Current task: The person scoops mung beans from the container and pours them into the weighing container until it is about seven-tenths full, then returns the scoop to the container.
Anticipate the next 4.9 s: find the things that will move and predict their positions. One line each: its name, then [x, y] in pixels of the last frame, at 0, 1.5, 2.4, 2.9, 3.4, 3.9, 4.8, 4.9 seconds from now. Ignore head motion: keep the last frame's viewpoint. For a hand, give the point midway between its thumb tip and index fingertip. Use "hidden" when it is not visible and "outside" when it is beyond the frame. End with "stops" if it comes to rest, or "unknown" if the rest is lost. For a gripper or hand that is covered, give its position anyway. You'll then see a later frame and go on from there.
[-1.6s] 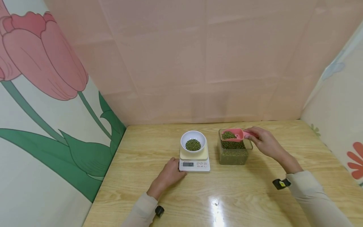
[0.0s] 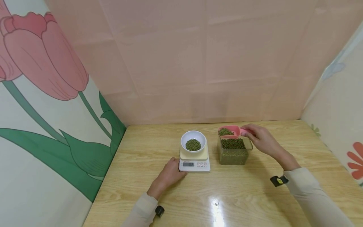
pink plastic scoop: [232, 132] [221, 130] [216, 132] [213, 132] [210, 133] stops
right hand: [247, 132] [237, 131] [231, 132] [228, 132] [225, 133] [223, 134] stops

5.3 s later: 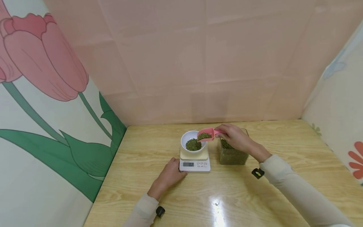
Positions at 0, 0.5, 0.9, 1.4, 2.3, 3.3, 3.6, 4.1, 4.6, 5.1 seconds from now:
pink plastic scoop: [208, 134] [208, 134] [208, 134] [207, 134] [208, 134] [207, 135] [207, 135] [208, 135] [210, 134] [217, 132]
right hand: [222, 134] [222, 134] [221, 134] [221, 134] [220, 134] [220, 134] [220, 135] [221, 135] [224, 134] [232, 132]

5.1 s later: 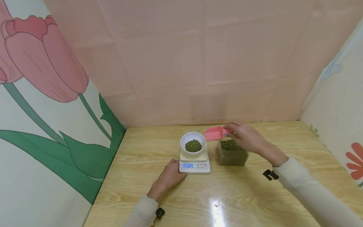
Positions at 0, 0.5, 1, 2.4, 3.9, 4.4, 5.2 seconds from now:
pink plastic scoop: [217, 133] [228, 131] [233, 132] [240, 136] [237, 140] [235, 140] [233, 141]
right hand: [231, 133] [241, 131] [248, 131] [251, 136] [248, 141] stops

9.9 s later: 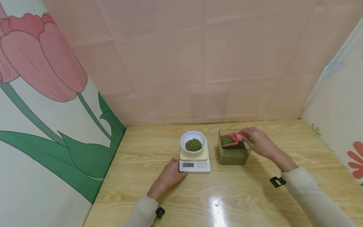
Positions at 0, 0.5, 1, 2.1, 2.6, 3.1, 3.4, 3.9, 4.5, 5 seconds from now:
pink plastic scoop: [233, 139] [233, 139] [234, 137] [236, 134] [236, 132] [233, 130] [230, 129] [225, 128] [220, 128] [216, 128]
right hand: [246, 136] [247, 137] [250, 135] [252, 134] [251, 132] [249, 130] [246, 129] [241, 128] [235, 128] [230, 128]

